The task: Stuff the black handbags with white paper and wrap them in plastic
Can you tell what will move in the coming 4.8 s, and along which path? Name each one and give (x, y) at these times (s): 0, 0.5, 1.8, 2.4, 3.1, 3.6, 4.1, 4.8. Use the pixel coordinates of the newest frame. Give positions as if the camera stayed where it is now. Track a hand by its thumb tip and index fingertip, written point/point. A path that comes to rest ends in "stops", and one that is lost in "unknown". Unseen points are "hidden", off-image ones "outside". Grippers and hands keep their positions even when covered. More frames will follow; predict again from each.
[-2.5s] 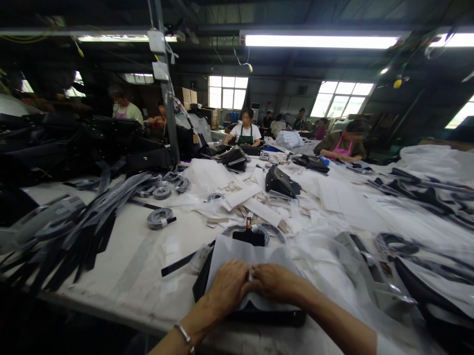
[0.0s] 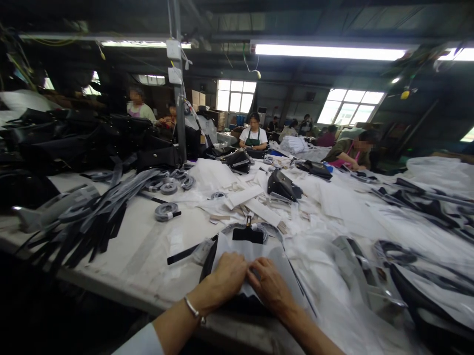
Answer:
thin white wrapping sheet: (250, 268) (249, 273) (249, 270) (249, 269) (247, 276) (249, 281) (250, 284) (249, 286)
left hand: (241, 269)/(244, 273) (240, 279)/(248, 280) (243, 278)/(245, 276) (240, 269)/(244, 272) (239, 254)/(244, 252) (240, 249)/(239, 252) (232, 247)/(237, 246) (251, 268)/(250, 271)
right hand: (249, 271)/(247, 272) (249, 274)/(248, 275) (246, 277)/(248, 277) (244, 282)/(242, 289) (249, 252)/(244, 255) (251, 246)/(253, 252) (256, 241)/(255, 242) (247, 253)/(248, 257)

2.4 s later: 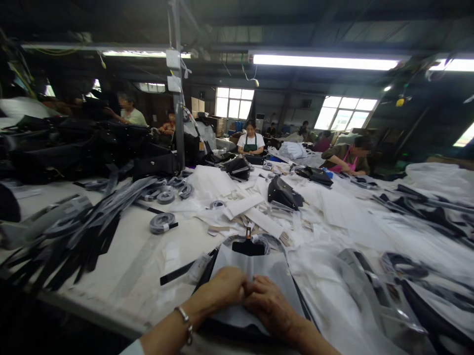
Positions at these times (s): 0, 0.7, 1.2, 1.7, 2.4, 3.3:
thin white wrapping sheet: (250, 286) (247, 292) (249, 297) (250, 301) stops
left hand: (241, 287)/(245, 291) (240, 270)/(245, 267) (241, 263)/(240, 267) (233, 261)/(238, 260) (253, 288)/(252, 291) (256, 340)/(259, 308)
right hand: (246, 305)/(243, 313) (250, 267)/(245, 271) (252, 261)/(254, 267) (258, 255)/(257, 256) (248, 269)/(250, 273) (250, 274)/(249, 274)

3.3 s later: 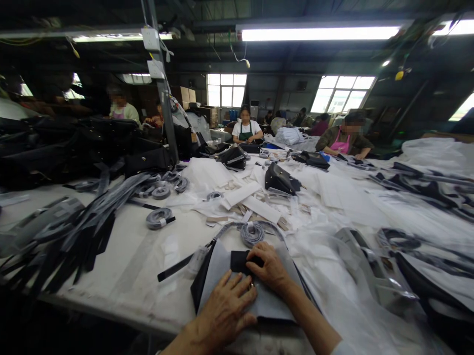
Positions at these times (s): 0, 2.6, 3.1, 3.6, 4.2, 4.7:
black handbag: (247, 284) (247, 257) (248, 281) (248, 284) (251, 288) (249, 279)
folded white foam pad: (241, 194) (246, 189) (259, 279) (247, 282) (253, 293) (250, 276)
left hand: (257, 321)/(259, 292) (242, 200)/(240, 192) (216, 288)/(244, 266) unknown

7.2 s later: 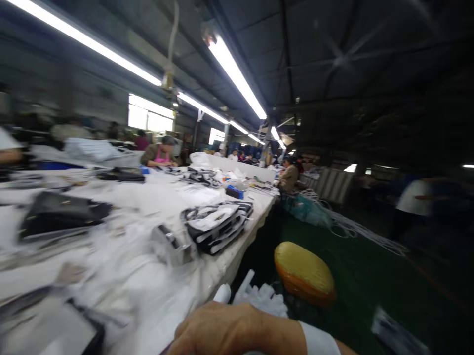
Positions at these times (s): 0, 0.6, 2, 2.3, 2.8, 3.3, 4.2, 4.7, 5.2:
black handbag: (63, 330) outside outside outside outside outside outside hidden hidden
thin white wrapping sheet: (56, 330) (56, 330) outside outside outside outside hidden hidden hidden
white foam roll: (221, 298) outside outside outside outside hidden outside outside hidden
small white paper strip: hidden hidden hidden hidden hidden hidden (117, 253) outside hidden
right hand: outside outside outside outside outside outside (132, 232)/(128, 240) outside outside

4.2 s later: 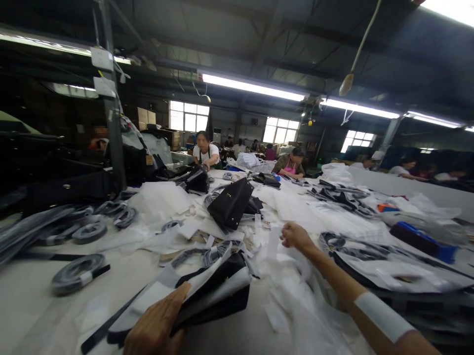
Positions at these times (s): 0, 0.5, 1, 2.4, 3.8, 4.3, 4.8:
black handbag: (193, 294) (183, 277) (180, 279) (196, 300) (198, 310) (203, 322) (204, 326)
thin white wrapping sheet: (185, 281) (174, 262) (168, 264) (189, 284) (199, 291) (208, 321) (212, 321)
folded white foam pad: (169, 291) (154, 283) (150, 282) (177, 291) (187, 291) (199, 327) (200, 324)
white foam roll: (211, 298) (191, 267) (186, 272) (209, 301) (201, 317) outside (126, 354)
small white paper strip: (274, 243) (243, 288) hidden hidden hidden hidden hidden
left hand: (171, 318)/(186, 288) (162, 300)/(162, 280) (159, 303)/(156, 286) (172, 319)/(181, 291) (177, 327)/(203, 289) (195, 354)/(211, 330) outside/(206, 333)
right hand: (284, 231)/(281, 236) (252, 288)/(259, 294) (232, 314)/(238, 324) unknown

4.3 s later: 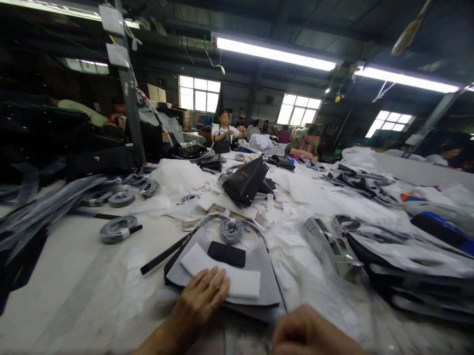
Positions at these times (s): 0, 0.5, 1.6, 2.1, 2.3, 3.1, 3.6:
black handbag: (224, 274) (225, 276) (225, 274) (223, 282) (223, 281) (233, 270) (230, 272)
thin white wrapping sheet: (228, 273) (233, 274) (226, 249) (233, 281) (232, 280) (239, 269) (236, 266)
folded white foam pad: (221, 277) (221, 275) (216, 247) (218, 279) (217, 278) (230, 271) (228, 270)
white foam roll: (211, 306) (165, 287) (232, 279) (164, 277) (168, 279) (184, 288) (211, 297)
left hand: (218, 295)/(231, 280) (212, 295)/(227, 282) (205, 266)/(220, 251) (206, 301)/(221, 291) (207, 302)/(222, 291) (231, 287)/(242, 275) (240, 296)/(247, 281)

